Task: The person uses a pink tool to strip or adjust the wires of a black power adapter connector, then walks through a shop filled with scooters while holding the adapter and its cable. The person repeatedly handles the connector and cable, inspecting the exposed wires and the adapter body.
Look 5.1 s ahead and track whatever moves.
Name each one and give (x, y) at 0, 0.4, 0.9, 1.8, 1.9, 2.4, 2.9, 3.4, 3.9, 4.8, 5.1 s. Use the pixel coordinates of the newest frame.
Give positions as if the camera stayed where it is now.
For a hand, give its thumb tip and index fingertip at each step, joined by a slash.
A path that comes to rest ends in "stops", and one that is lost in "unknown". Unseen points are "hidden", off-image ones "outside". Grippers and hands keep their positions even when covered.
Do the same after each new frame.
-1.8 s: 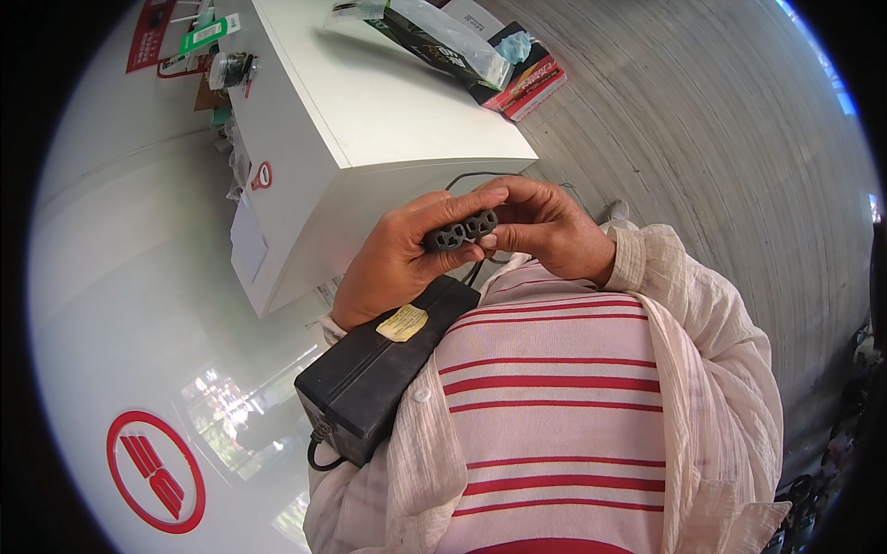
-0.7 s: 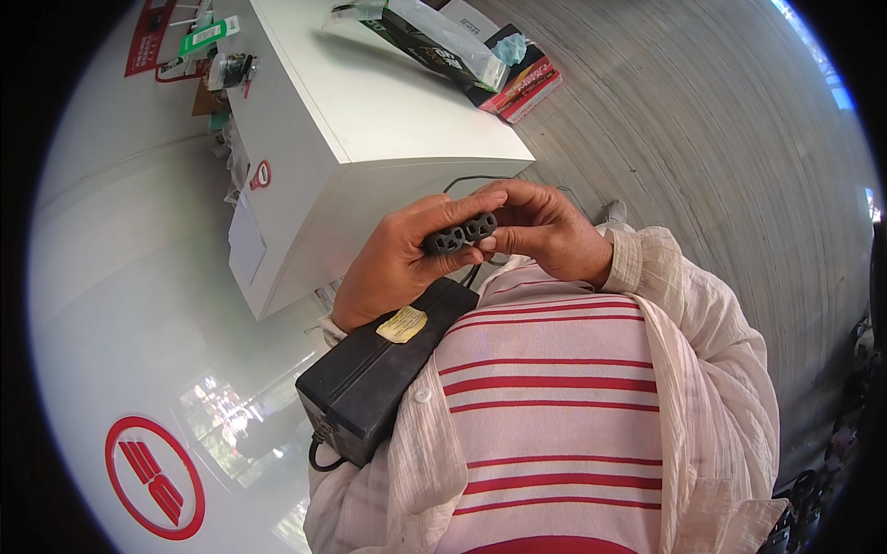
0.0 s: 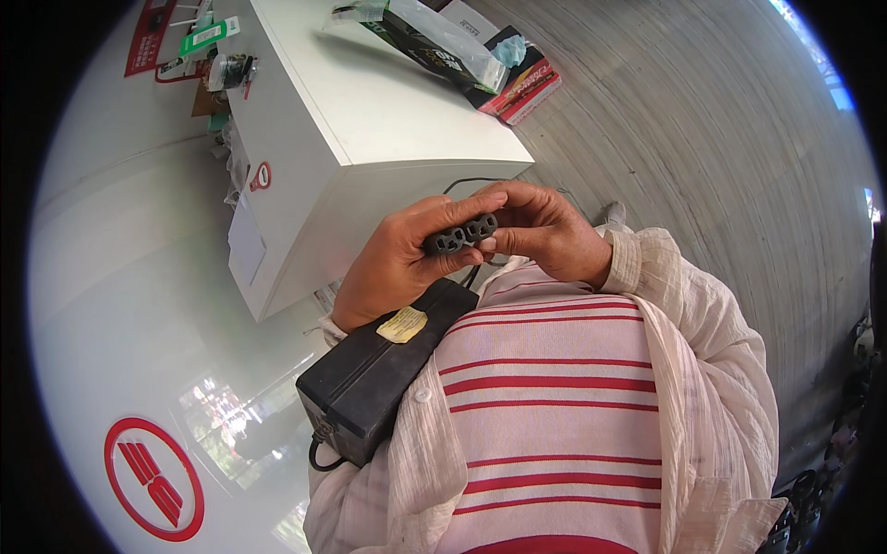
black power adapter with yellow sticker: (384, 367) (382, 367) (380, 369) (376, 370) (374, 368) (368, 373) (372, 373) (366, 367) (362, 363) (359, 350) (359, 361)
black connector cable with bare wires: (443, 242) (441, 242) (437, 244) (374, 212) (341, 210) (334, 247) (367, 245) (362, 240) (359, 243) (382, 255) (382, 259)
thin-framed eyeglasses: hidden hidden hidden hidden hidden hidden hidden hidden hidden (180, 272) (226, 260)
left hand: (490, 267)/(497, 199) (489, 266)/(496, 197) (484, 268)/(490, 201) (414, 206)/(409, 157) (374, 195)/(375, 148) (363, 236)/(370, 177) (403, 237)/(398, 198) (392, 233)/(385, 201) (387, 236)/(376, 205) (406, 267)/(409, 229) (406, 274)/(410, 236)

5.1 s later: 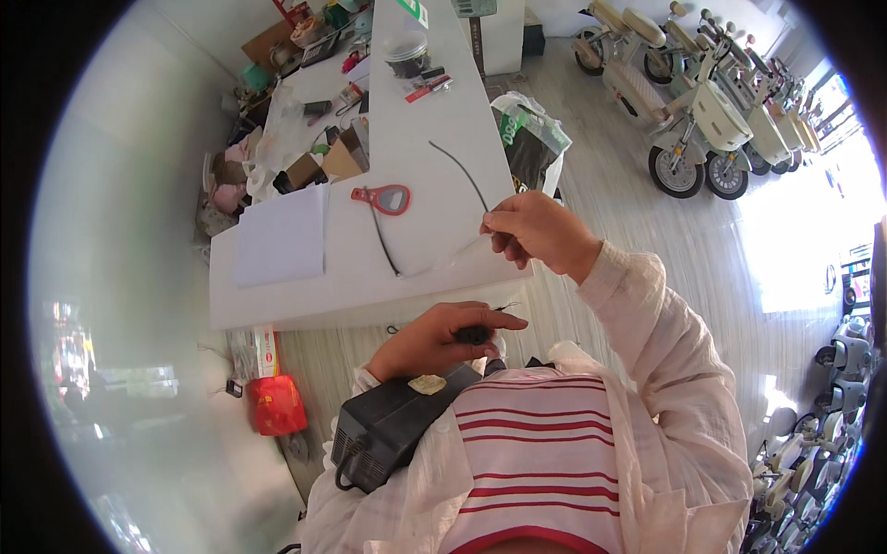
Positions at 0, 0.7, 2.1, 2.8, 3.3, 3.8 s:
black power adapter with yellow sticker: (394, 420) (649, 435) (853, 264) (858, 234) (859, 219) (860, 207)
black connector cable with bare wires: (473, 334) (707, 303) (828, 295) (843, 270) (852, 254) (855, 223)
thin-framed eyeglasses: (437, 249) (647, 299) hidden hidden hidden hidden
left hand: (486, 355)/(519, 327) (732, 310)/(725, 281) (858, 251)/(855, 253) (861, 232)/(858, 234) (863, 224)/(860, 226) (861, 205)/(859, 206)
right hand: (490, 218)/(492, 238) (713, 359)/(702, 356) (797, 374)/(797, 372) (833, 328)/(833, 326) (849, 304)/(850, 305) (856, 243)/(854, 243)

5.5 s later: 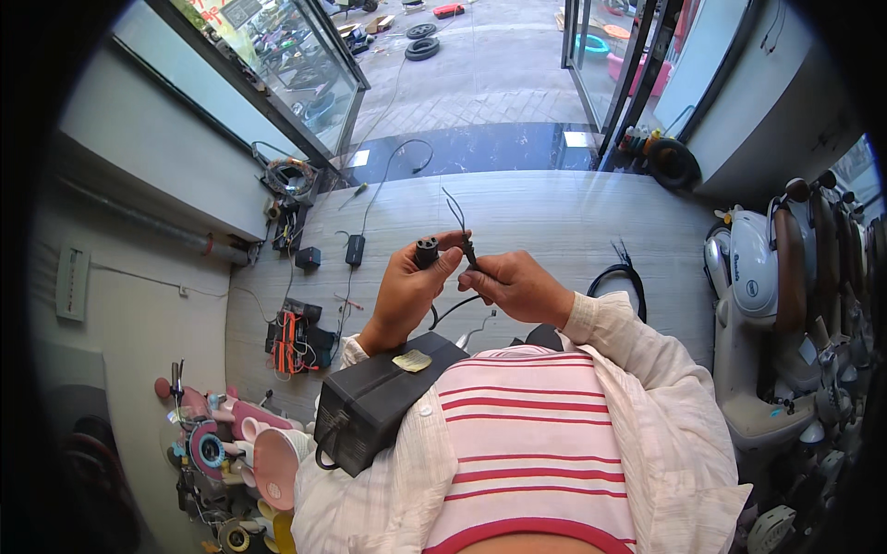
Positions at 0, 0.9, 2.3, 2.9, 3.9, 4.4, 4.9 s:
black power adapter with yellow sticker: (381, 397) (405, 54) outside outside outside outside outside
black connector cable with bare wires: (450, 284) (432, 23) outside outside outside outside outside
left hand: (456, 254)/(465, 240) (444, 29)/(446, 27) outside outside outside outside outside
right hand: (465, 280)/(468, 289) (451, 17)/(447, 13) outside outside outside stops

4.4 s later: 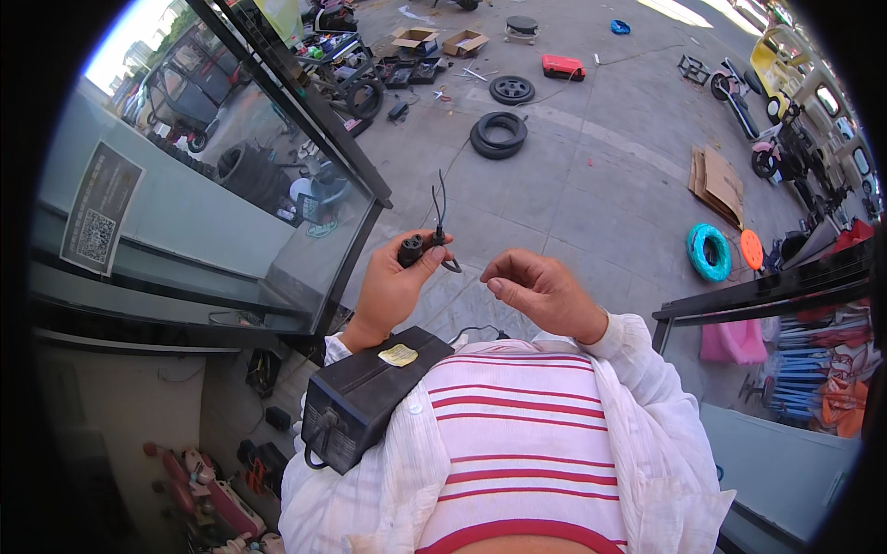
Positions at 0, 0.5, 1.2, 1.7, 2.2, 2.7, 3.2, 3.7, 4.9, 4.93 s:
black power adapter with yellow sticker: (367, 395) (388, 396) (387, 395) (386, 392) (400, 400) (392, 395) (355, 247) (353, 107) (452, 15) (451, 14)
black connector cable with bare wires: (427, 247) (462, 248) (491, 271) (536, 281) (560, 233) (526, 252) (389, 146) (385, 91) (388, 24) (389, 22)
left hand: (441, 250)/(446, 240) (470, 257)/(478, 243) (452, 240)/(454, 226) (374, 208)/(406, 201) (358, 217)/(386, 216) (350, 228)/(372, 220) (351, 133)/(362, 136) (342, 86)/(351, 87) (355, 15)/(358, 17) (358, 13)/(361, 15)
right hand: (494, 285)/(491, 282) (499, 272)/(495, 247) (568, 238)/(563, 241) (704, 259)/(692, 259) (733, 269)/(722, 257) (701, 246)/(688, 235) (410, 173)/(385, 160) (370, 103)/(343, 102) (469, 5)/(464, 11) (469, 3)/(464, 10)

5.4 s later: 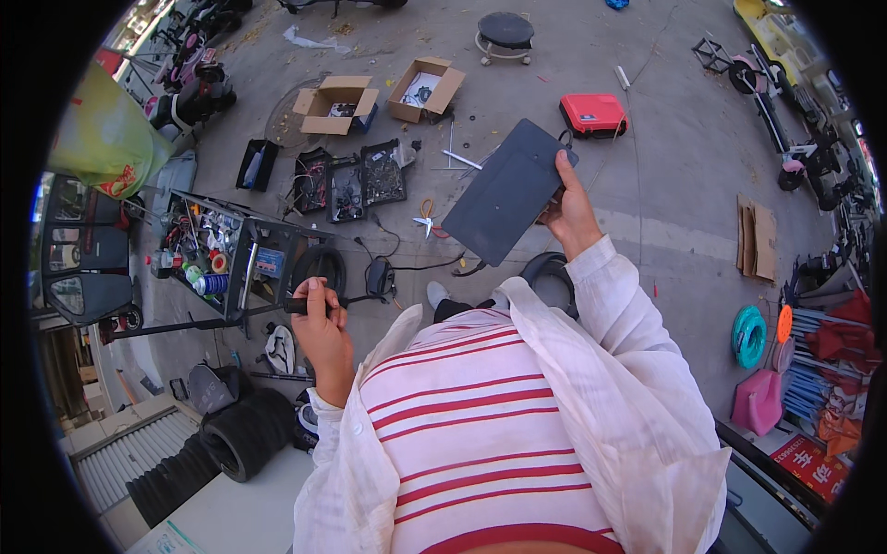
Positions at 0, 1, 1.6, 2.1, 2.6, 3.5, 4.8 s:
black power adapter with yellow sticker: (506, 191) (471, 204) (473, 214) (462, 216) (436, 204) (503, 239) (562, 235)
black connector cable with bare wires: (367, 296) (329, 281) (341, 291) (335, 301) (343, 271) (380, 266) (281, 265)
left hand: (311, 283)/(321, 283) (309, 259)/(318, 259) (319, 268)/(325, 270) (316, 279)/(322, 280) (340, 237)/(350, 230) (303, 204)/(309, 204) (281, 252)/(277, 212)
right hand: (562, 153)/(539, 163) (512, 152)/(498, 154) (514, 157)/(498, 167) (496, 155)/(483, 164) (441, 233)/(463, 167) (510, 267)/(529, 219) (557, 223)/(585, 205)

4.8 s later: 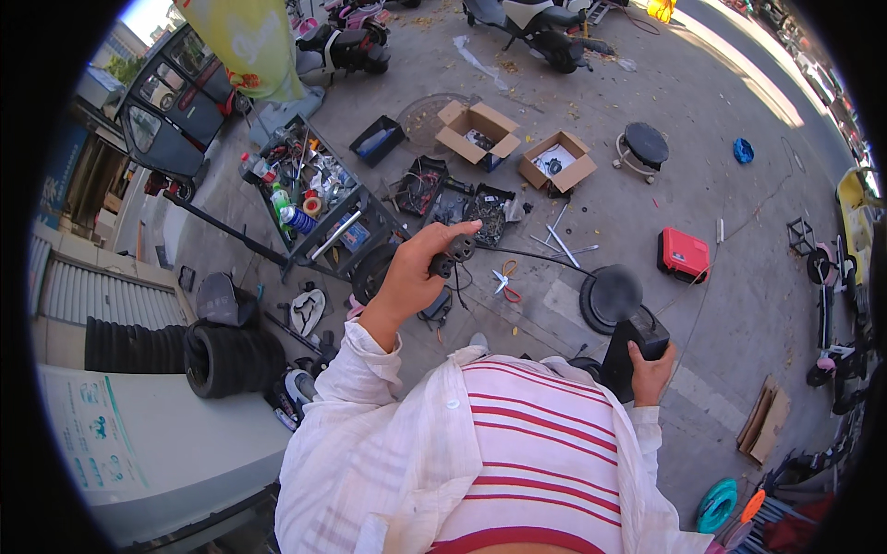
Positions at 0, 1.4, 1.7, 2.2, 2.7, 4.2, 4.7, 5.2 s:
black power adapter with yellow sticker: (632, 355) (620, 345) (620, 342) (620, 343) (618, 344) (613, 340) stops
black connector cable with bare wires: (446, 269) (445, 270) (450, 265) (453, 264) (450, 269) (452, 267) (440, 267) (435, 282)
left hand: (448, 257)/(473, 227) (443, 264)/(475, 224) (448, 263)/(479, 224) (451, 264)/(481, 224) (452, 261)/(473, 235) (451, 254)/(455, 241) (430, 230)/(428, 227) (381, 229)/(388, 224)
right hand: (634, 344)/(659, 339) (618, 340)/(645, 331) (618, 339)/(644, 330) (618, 339)/(644, 331) (615, 341)/(642, 331) (609, 338)/(637, 328) stops

